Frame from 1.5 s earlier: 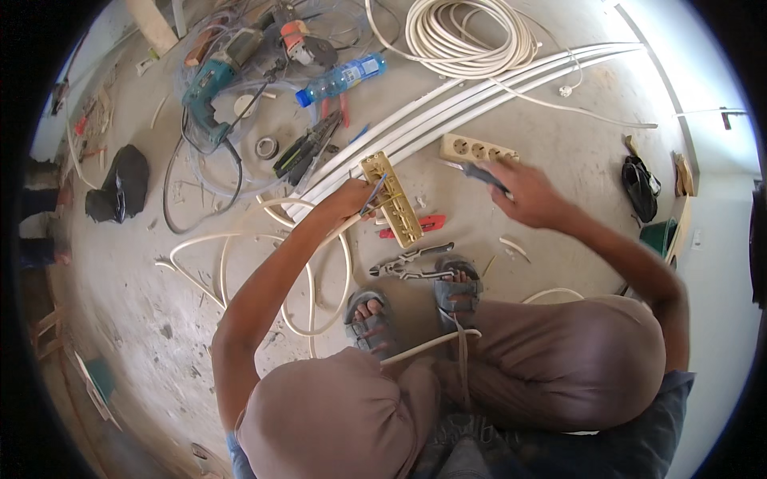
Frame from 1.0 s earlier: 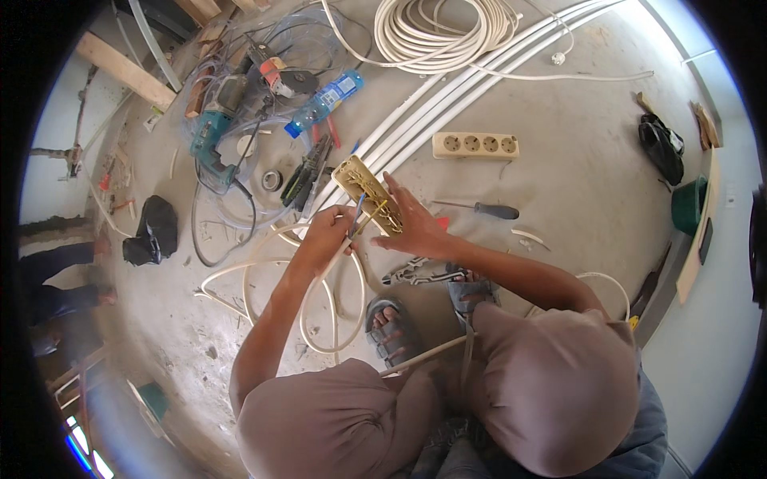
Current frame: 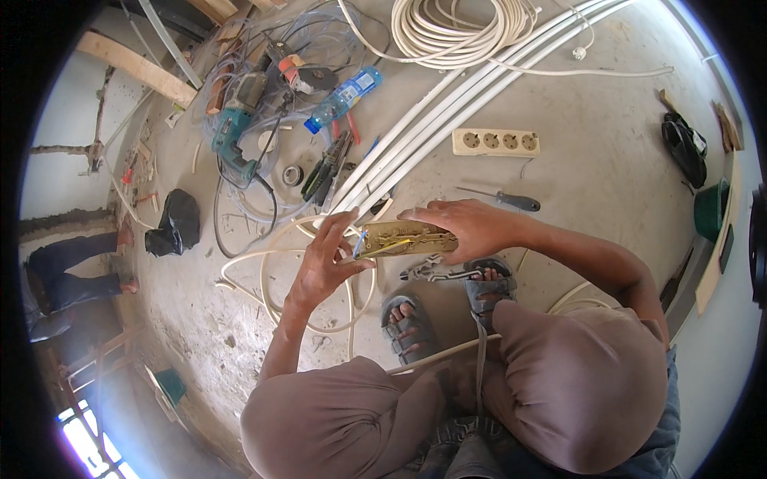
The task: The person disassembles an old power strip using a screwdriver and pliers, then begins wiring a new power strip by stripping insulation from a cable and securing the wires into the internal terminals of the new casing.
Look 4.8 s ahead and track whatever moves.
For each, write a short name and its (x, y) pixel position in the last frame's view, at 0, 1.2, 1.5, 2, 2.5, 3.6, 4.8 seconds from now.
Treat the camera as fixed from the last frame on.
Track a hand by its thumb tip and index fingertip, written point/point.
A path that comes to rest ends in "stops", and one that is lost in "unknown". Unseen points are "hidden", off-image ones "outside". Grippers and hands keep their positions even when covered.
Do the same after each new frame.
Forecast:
open beige power strip casing: (407, 238) (408, 225) (410, 231) (406, 222) (404, 218) (398, 223) (437, 274)
white cable with stripped wire ends: (352, 230) (335, 220) (337, 222) (345, 229) (335, 265) (333, 256) (332, 271)
left hand: (365, 261)/(358, 217) (376, 258)/(369, 213) (375, 257)/(374, 223) (373, 257)/(360, 269) (362, 241)/(369, 219) (381, 219)/(369, 207) (383, 261)/(384, 248)
right hand: (448, 259)/(406, 213) (423, 242)/(393, 209) (431, 246)/(399, 216) (417, 241)/(397, 201) (415, 232)/(383, 194) (392, 212)/(385, 205) (416, 250)/(413, 248)

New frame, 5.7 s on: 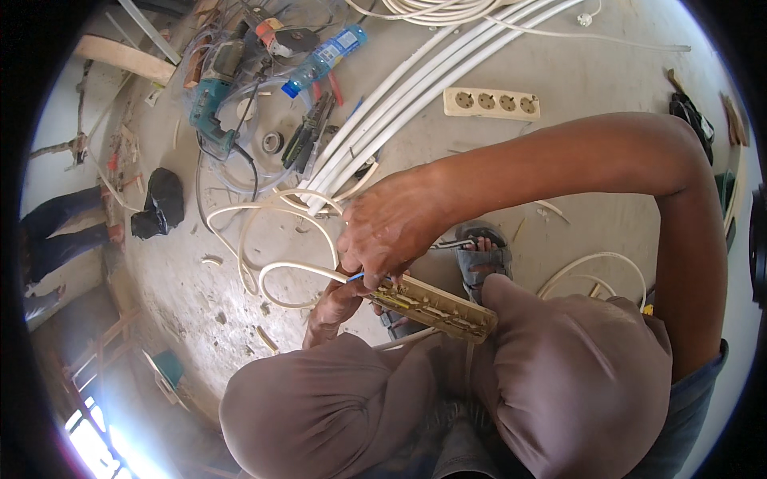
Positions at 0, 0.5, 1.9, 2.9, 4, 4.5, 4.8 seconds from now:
open beige power strip casing: (431, 307) (445, 320) (402, 222) (334, 171) (332, 168) stops
dark-handled screwdriver: (504, 167) (504, 167) (498, 163) (419, 210) (416, 208) (413, 213) (434, 204)
white cable with stripped wire ends: (314, 269) (323, 281) (309, 278) (301, 292) (306, 288) (307, 287) (301, 280)
left hand: (367, 275)/(369, 254) (366, 285)/(367, 263) (361, 259)/(338, 238) (324, 240)/(293, 240) (331, 234)/(301, 233) (332, 228)/(303, 230) (328, 224)/(292, 220)
right hand: (396, 279)/(383, 276) (405, 301)/(393, 297) (522, 185)/(519, 163) (473, 234)/(456, 212) (469, 205)/(453, 208) (455, 230)/(443, 221) (457, 228)/(442, 221)

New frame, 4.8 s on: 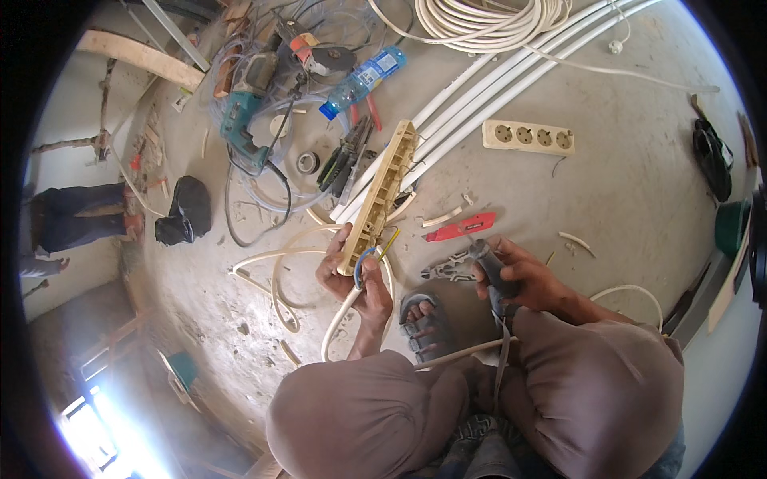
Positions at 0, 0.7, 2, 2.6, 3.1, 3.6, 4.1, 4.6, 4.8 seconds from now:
open beige power strip casing: (379, 198) (385, 182) (419, 196) (418, 202) (427, 200) (430, 202) (418, 206) (380, 194) (378, 194)
dark-handled screwdriver: (485, 257) (420, 190) (444, 213) (447, 217) (452, 211) (460, 209) (454, 208) (498, 252) (478, 260)
white cable with stripped wire ends: (342, 313) (335, 281) (374, 274) (379, 283) (385, 303) (357, 302) (364, 309) (350, 307) (352, 311)
left hand: (371, 258)/(334, 252) (369, 295)/(376, 288) (371, 227)/(368, 224) (371, 245)/(367, 243) (384, 242)/(380, 241) (384, 248)/(384, 234) (379, 243)/(402, 217) (355, 234)/(366, 212) (354, 237)/(364, 214)
right hand: (497, 269)/(481, 261) (381, 196)/(374, 199) (406, 224)/(403, 222) (412, 229)/(407, 223) (417, 224)/(413, 221) (424, 222)/(422, 221) (419, 225)/(420, 224) (519, 274)/(511, 233) (508, 284)/(494, 253)

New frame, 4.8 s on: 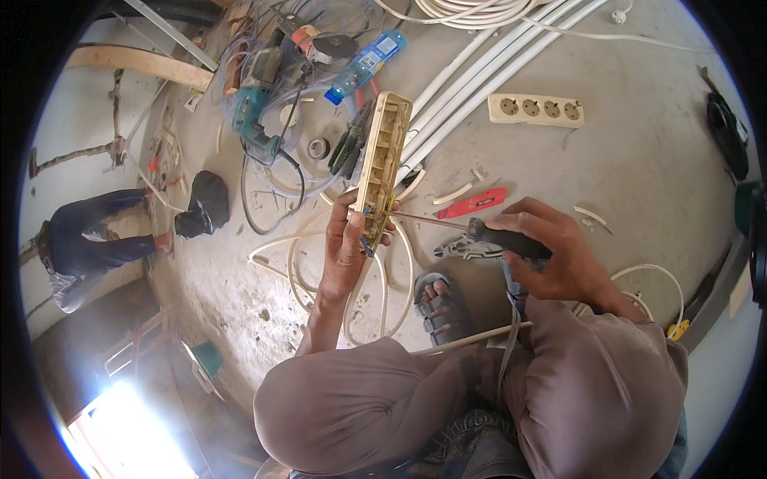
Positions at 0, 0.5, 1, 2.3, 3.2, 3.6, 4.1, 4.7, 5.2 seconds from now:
open beige power strip casing: (381, 170) (374, 168) (372, 168) (367, 166) (366, 167) (364, 170) (358, 171) (359, 174) (368, 175)
dark-handled screwdriver: (482, 231) (473, 234) (471, 231) (470, 229) (462, 213) (453, 214) (448, 221) (451, 238) (457, 242)
left hand: (357, 212)/(369, 191) (355, 216)/(365, 194) (353, 215)/(365, 193) (352, 213)/(359, 190) (358, 209)/(362, 191) (355, 206)/(361, 195) (347, 207)/(353, 196) (350, 221)/(351, 202) (357, 228)/(356, 206)
right hand: (515, 256)/(497, 223) (501, 258)/(486, 223) (502, 255)/(485, 219) (496, 253)/(484, 219) (501, 219)/(489, 204) (488, 242)/(478, 208) (484, 231)/(467, 215) (476, 248)/(459, 235) (474, 257)/(463, 235)

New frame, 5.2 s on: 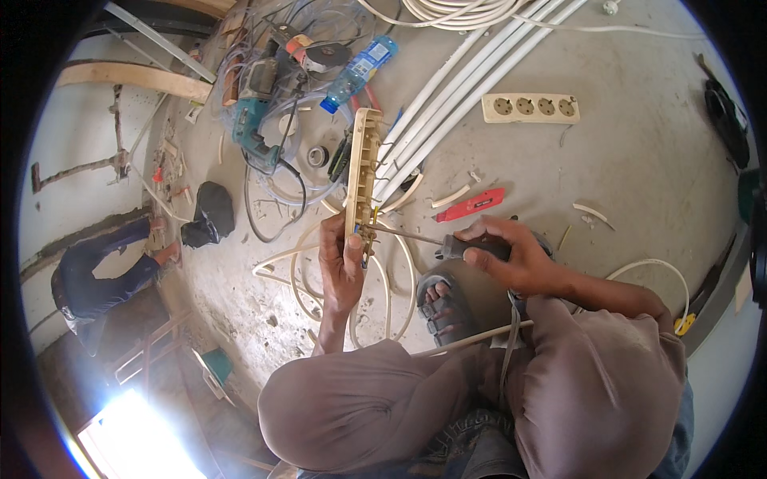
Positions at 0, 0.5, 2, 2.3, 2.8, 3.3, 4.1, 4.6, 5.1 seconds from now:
open beige power strip casing: (363, 183) (362, 181) (373, 179) (337, 172) (323, 172) (287, 187) (321, 163) (360, 157) (379, 156)
dark-handled screwdriver: (453, 245) (453, 237) (458, 239) (484, 205) hidden hidden (516, 149) stops
green and black pliers: (339, 158) (339, 158) (339, 158) (336, 148) (332, 132) (327, 117) (492, 198) (459, 202) (427, 233)
white cable with stripped wire ends: (358, 299) (357, 305) (361, 301) (331, 288) (323, 282) (313, 287) (327, 271) (343, 279) (351, 278)
left hand: (354, 235)/(353, 213) (351, 230)/(353, 207) (363, 228)/(363, 208) (309, 218)/(326, 194) (288, 220)/(319, 190) (268, 227)/(295, 197) (292, 202)/(326, 177) (335, 217)/(351, 179) (345, 208)/(365, 181)
right hand: (470, 260)/(458, 239) (468, 251)/(466, 231) (470, 252)/(466, 239) (496, 219)/(493, 199) (359, 161)/(342, 147) (366, 131)/(364, 103) (511, 184)/(513, 192) (485, 238)/(481, 232) (449, 260)/(446, 262)

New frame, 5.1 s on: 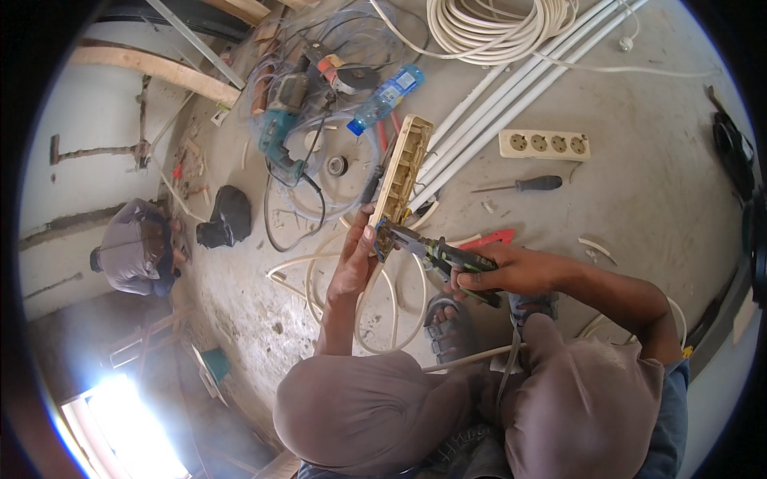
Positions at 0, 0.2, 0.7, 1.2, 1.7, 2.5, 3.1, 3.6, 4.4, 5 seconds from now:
open beige power strip casing: (401, 182) (408, 182) (405, 181) (409, 180) (405, 179) (358, 170) (360, 164) (368, 154) (351, 155) (345, 156)
green and black pliers: (443, 256) (449, 254) (443, 245) (449, 240) (447, 240) (545, 221) (555, 231) stops
white cable with stripped wire ends: (366, 292) (371, 291) (372, 291) (375, 291) (375, 291) (345, 282) (350, 280) (356, 271) stops
left hand: (367, 227)/(386, 204) (378, 229)/(391, 205) (390, 229)/(388, 202) (395, 233)/(393, 202) (394, 229)/(393, 202) (339, 209)/(348, 194) (342, 204)/(350, 187) (347, 196)/(352, 174) (336, 200)/(340, 178) (336, 203)/(335, 180)
right hand: (459, 282)/(456, 285) (461, 276)/(461, 286) (458, 270)/(470, 271) (467, 263)/(476, 264) (462, 265)/(466, 249) (553, 238)/(555, 221) (360, 193)/(361, 192) (371, 188)/(376, 170) (381, 192)/(385, 190) (383, 185)/(381, 183)

